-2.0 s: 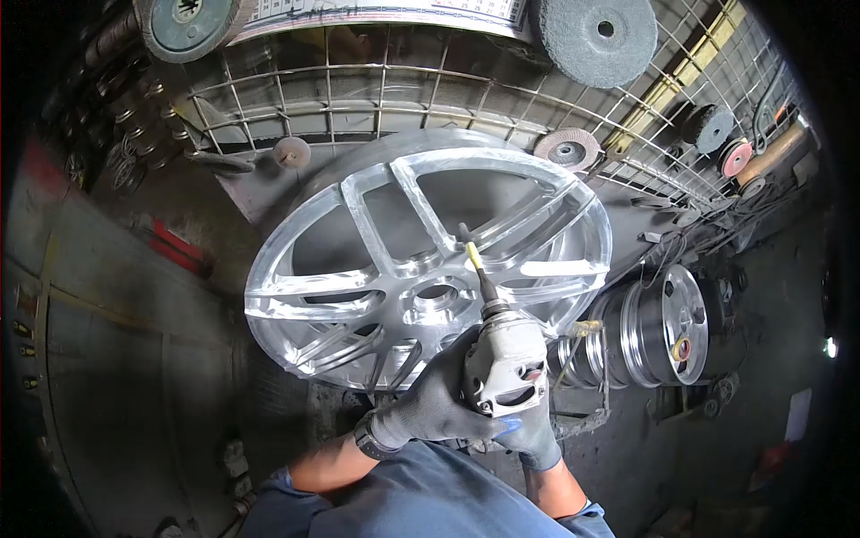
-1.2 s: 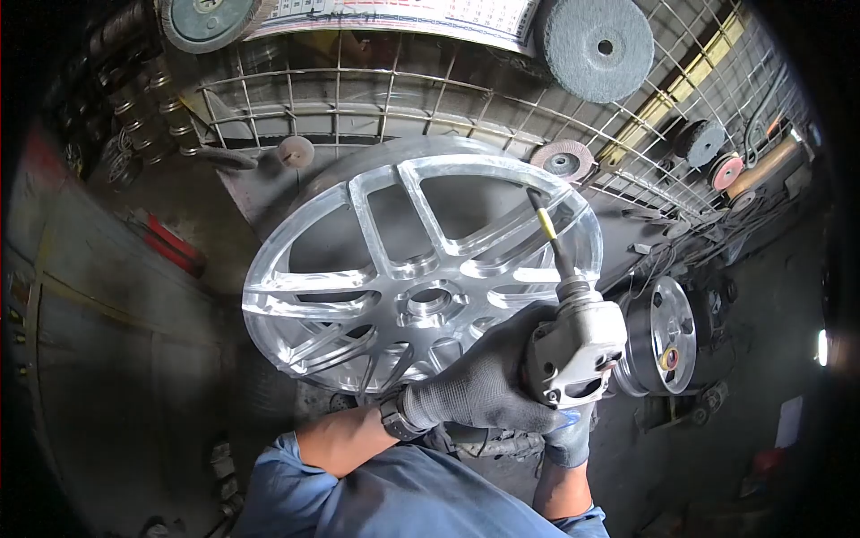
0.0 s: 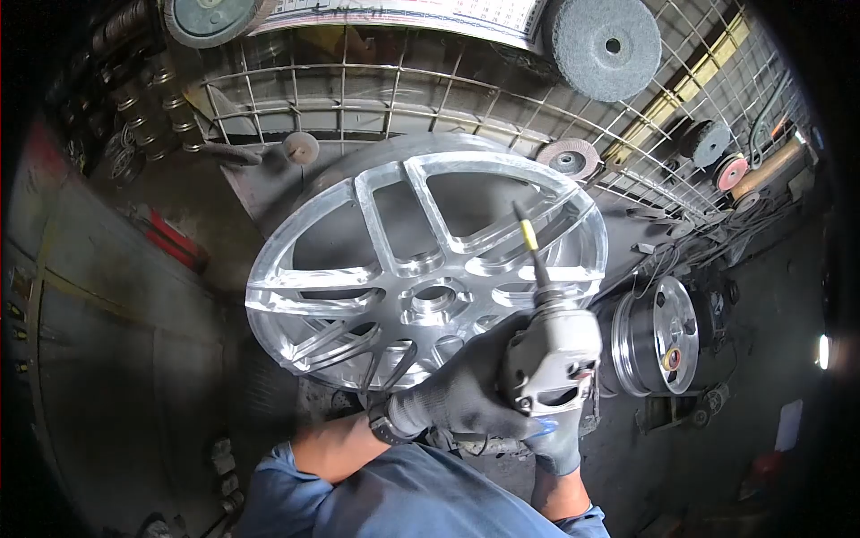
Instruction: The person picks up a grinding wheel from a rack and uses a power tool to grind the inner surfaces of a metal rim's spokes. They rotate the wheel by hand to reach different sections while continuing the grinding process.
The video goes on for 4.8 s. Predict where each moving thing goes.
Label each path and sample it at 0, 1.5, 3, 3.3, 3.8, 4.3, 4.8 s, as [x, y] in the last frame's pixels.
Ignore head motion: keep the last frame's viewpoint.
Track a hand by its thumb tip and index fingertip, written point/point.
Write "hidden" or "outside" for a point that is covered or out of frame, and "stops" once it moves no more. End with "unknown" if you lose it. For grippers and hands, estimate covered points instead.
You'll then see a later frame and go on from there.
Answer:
gray power grinder with yellow-banded bit: [552, 350] [511, 358] [538, 357] [576, 343] [503, 355] [497, 352] [536, 354]
left hand: [537, 433]/[550, 325] [515, 434]/[509, 337] [538, 434]/[535, 333] [565, 424]/[570, 318] [510, 434]/[503, 334] [510, 419]/[503, 345] [539, 425]/[540, 333]
right hand: [503, 412]/[539, 349] [474, 416]/[499, 358] [495, 415]/[519, 356] [522, 405]/[554, 342] [470, 415]/[484, 361] [467, 415]/[480, 354] [497, 415]/[521, 353]

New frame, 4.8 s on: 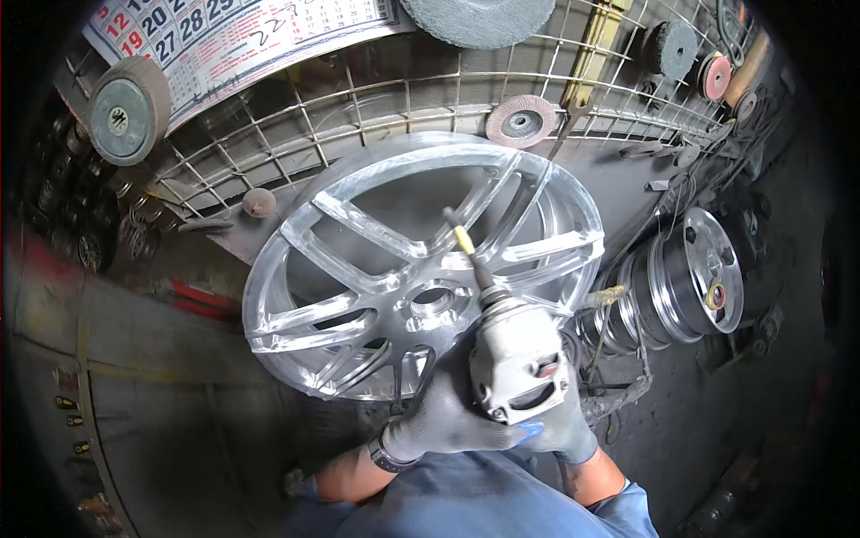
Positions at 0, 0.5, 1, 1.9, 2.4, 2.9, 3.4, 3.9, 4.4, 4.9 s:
gray power grinder with yellow-banded bit: [516, 350] [513, 350] [464, 370] [444, 376] [390, 382] [399, 381] [400, 378] [407, 383] [419, 376] [438, 375]
left hand: [529, 427]/[517, 326] [527, 436]/[516, 324] [465, 412]/[474, 359] unknown
right hand: [483, 419]/[499, 351] [482, 415]/[499, 347] [453, 425]/[469, 354] [449, 436]/[467, 344] [417, 462]/[430, 337] [423, 467]/[433, 336] [425, 470]/[432, 332] [426, 473]/[433, 338] [437, 455]/[441, 328] [451, 448]/[464, 339]

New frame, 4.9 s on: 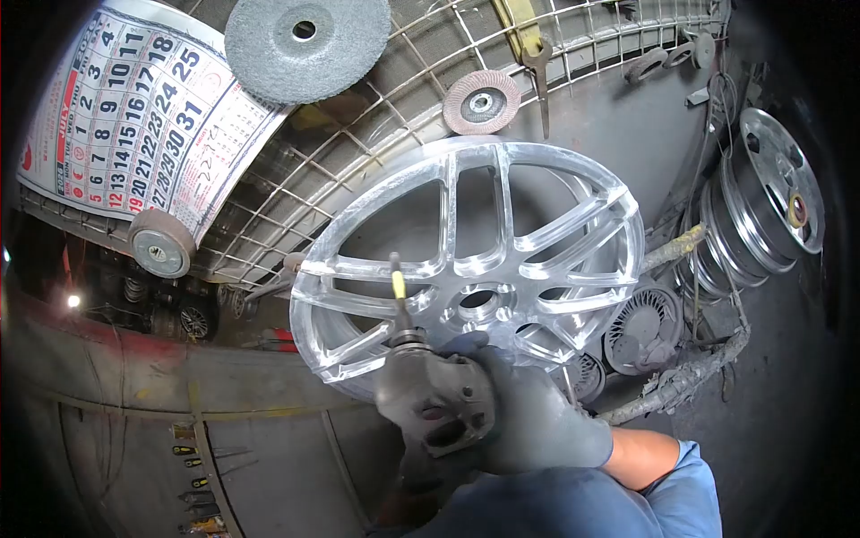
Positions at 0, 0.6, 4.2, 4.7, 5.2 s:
gray power grinder with yellow-banded bit: [430, 393] [399, 402] [470, 389] [452, 396] [414, 406]
right hand: [438, 460]/[464, 353] [420, 465]/[427, 357] [475, 447]/[491, 357] [454, 459]/[471, 364] [427, 468]/[431, 358]

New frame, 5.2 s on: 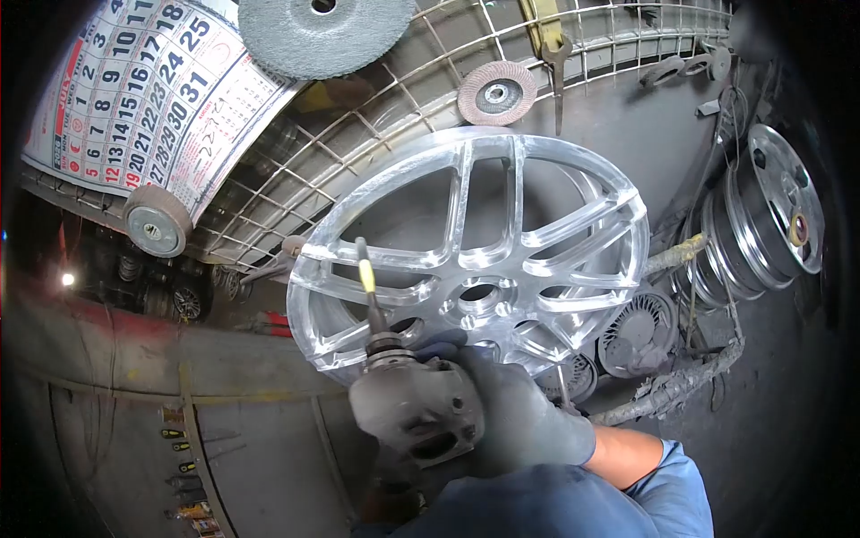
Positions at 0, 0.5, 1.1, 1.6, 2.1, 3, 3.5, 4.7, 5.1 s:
gray power grinder with yellow-banded bit: [413, 399] [480, 381] [466, 384] [407, 400] [479, 385] [416, 403] [456, 389] [482, 382] [540, 358]
left hand: [453, 387]/[448, 345] [503, 445]/[497, 393] unknown
right hand: [425, 464]/[434, 352] [484, 434]/[505, 357] [467, 450]/[486, 352] [427, 476]/[429, 351] [479, 445]/[503, 355] [431, 469]/[438, 350] [462, 446]/[476, 356] [476, 453]/[473, 380] [528, 423]/[553, 347]

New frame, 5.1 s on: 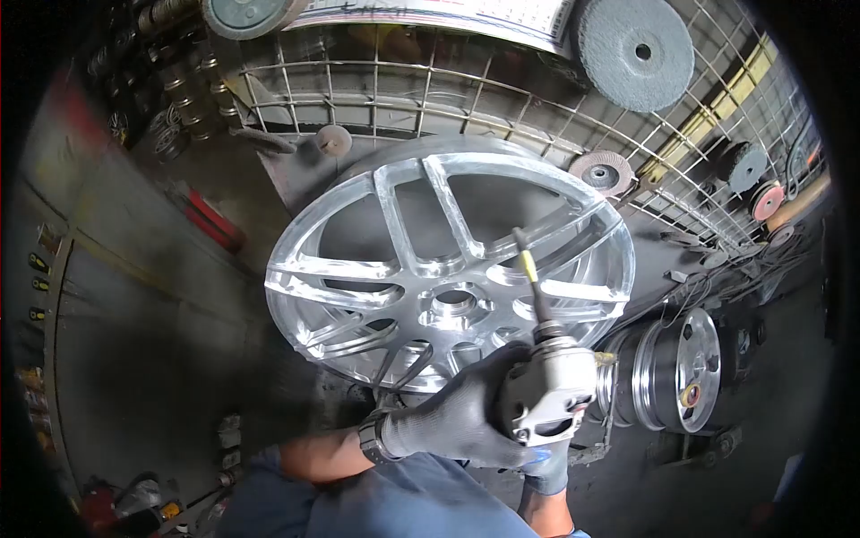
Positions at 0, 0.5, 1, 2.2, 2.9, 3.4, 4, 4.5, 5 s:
gray power grinder with yellow-banded bit: [551, 379] [560, 377] [512, 373] [468, 365] [456, 363] [443, 362] [501, 379] [488, 383] [510, 399]
left hand: [539, 450]/[549, 362] [537, 456]/[556, 365] [498, 451]/[507, 353] [472, 441]/[466, 347] [454, 453]/[454, 350] [405, 444]/[444, 382] [486, 446]/[493, 366] [485, 455]/[493, 373] [493, 426]/[505, 382]
right hand: [502, 433]/[535, 377] [505, 426]/[547, 366] [461, 433]/[488, 378] [447, 446]/[497, 338] [453, 448]/[499, 345] [450, 445]/[484, 342] [485, 432]/[528, 360] [467, 442]/[503, 370] [468, 444]/[502, 385]

